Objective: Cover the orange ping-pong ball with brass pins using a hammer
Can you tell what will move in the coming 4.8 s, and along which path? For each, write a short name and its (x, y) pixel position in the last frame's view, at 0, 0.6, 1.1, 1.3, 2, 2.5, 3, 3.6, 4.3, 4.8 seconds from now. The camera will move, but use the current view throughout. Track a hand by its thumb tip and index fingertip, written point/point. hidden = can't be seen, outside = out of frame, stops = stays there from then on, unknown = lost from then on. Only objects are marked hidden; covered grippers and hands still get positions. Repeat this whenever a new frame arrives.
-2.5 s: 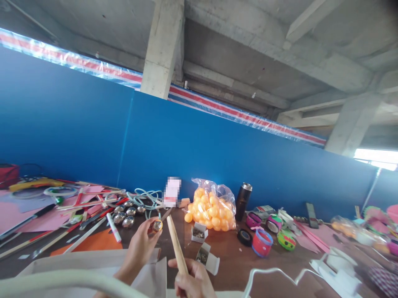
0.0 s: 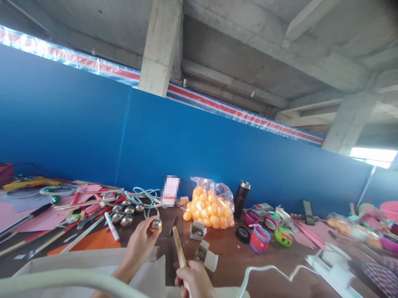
pin-studded orange ping-pong ball: (156, 225) (156, 225) (158, 226) (159, 226) (161, 227) (161, 229) (163, 229) (164, 231) stops
wooden-handled hammer: (180, 252) (180, 251) (171, 259) (173, 255) stops
left hand: (158, 227)/(158, 217) (158, 227)/(158, 218) (159, 227)/(158, 218) (160, 228)/(160, 219) (160, 231)/(162, 220) (162, 233)/(163, 221) (163, 234)/(166, 222) stops
right hand: (180, 272)/(175, 267) (182, 273)/(177, 269) (179, 271)/(176, 267) (183, 259)/(178, 260) (210, 235)/(206, 238) (205, 250)/(200, 255) (203, 255)/(198, 256) (203, 254)/(199, 256) (204, 254)/(200, 256) (205, 253)/(200, 253)

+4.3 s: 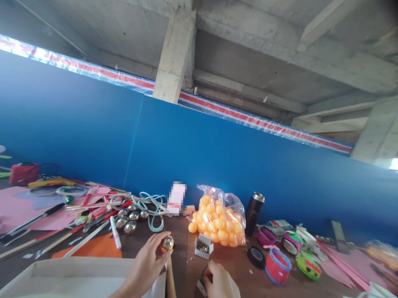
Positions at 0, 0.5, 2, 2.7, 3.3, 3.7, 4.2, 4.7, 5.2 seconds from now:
pin-studded orange ping-pong ball: (167, 243) (168, 244) (169, 245) (169, 246) (171, 247) (179, 256) (180, 259) (180, 262) (179, 265)
brass pin: hidden hidden hidden hidden (205, 252) (196, 253) (184, 261) (185, 263) hidden
left hand: (168, 249)/(171, 235) (168, 249)/(171, 235) (170, 251)/(174, 236) (170, 251)/(173, 236) (172, 253)/(175, 238) (177, 264)/(183, 246) (179, 272)/(184, 250) (181, 274)/(186, 253) (179, 277)/(185, 258)
right hand: (210, 276)/(205, 278) (211, 275)/(206, 274) (210, 277)/(205, 279) (213, 257)/(209, 264) (206, 251)/(205, 261) (198, 254)/(197, 256) (186, 264)/(184, 264) (186, 266)/(186, 267) (186, 267)/(187, 270)

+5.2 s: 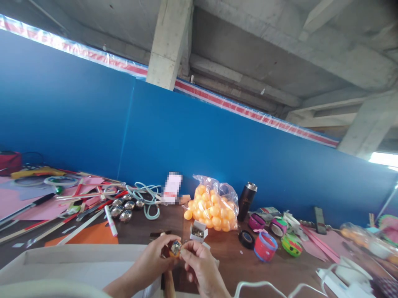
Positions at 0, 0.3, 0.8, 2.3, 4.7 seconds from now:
pin-studded orange ping-pong ball: (175, 248) (175, 249) (176, 249) (175, 248) (154, 220)
left hand: (175, 259)/(181, 242) (174, 259)/(181, 243) (176, 260)/(182, 242) (178, 258)/(182, 242) (159, 222)/(157, 213)

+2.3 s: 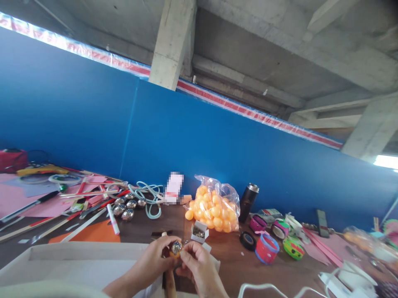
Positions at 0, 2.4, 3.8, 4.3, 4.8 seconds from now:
pin-studded orange ping-pong ball: (177, 248) (156, 219) (151, 216) stops
wooden-handled hammer: (170, 276) (170, 276) hidden hidden (173, 240)
left hand: (180, 258)/(184, 242) (161, 222)/(159, 213) (158, 219)/(152, 210) (160, 220)/(154, 210) (161, 220)/(156, 211)

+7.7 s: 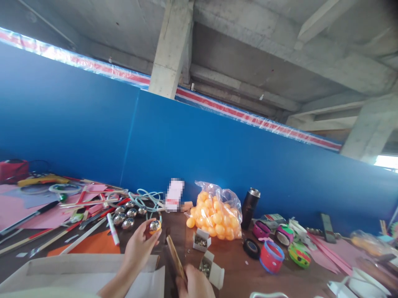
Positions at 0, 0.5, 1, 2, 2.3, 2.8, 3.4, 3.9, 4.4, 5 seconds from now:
wooden-handled hammer: (176, 260) (178, 254) (178, 248) (180, 259) (177, 259) (177, 277) stops
right hand: (184, 279)/(182, 278) (186, 272)/(183, 274) (180, 266)/(180, 275) (187, 277)/(185, 277) (187, 279)/(184, 273) (205, 253)/(201, 255) (214, 264)/(209, 270) (212, 264)/(205, 269) (209, 264)/(204, 269) (207, 251)/(207, 259)

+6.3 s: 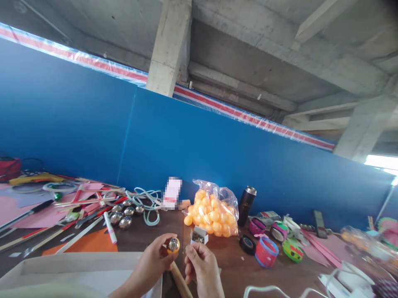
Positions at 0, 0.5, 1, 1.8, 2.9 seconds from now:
pin-studded orange ping-pong ball: (173, 245) (174, 248) (174, 249) (175, 252) (175, 253)
brass pin: (187, 247) (178, 253) (179, 251) hidden hidden
left hand: (178, 252)/(177, 238) (174, 256)/(177, 241) (174, 257)/(179, 241) (179, 261)/(180, 247) (180, 263)/(179, 255)
right hand: (189, 245)/(188, 256) (179, 251)/(178, 254) (182, 249)/(180, 255) (182, 251)/(182, 257) (182, 253)/(183, 256)

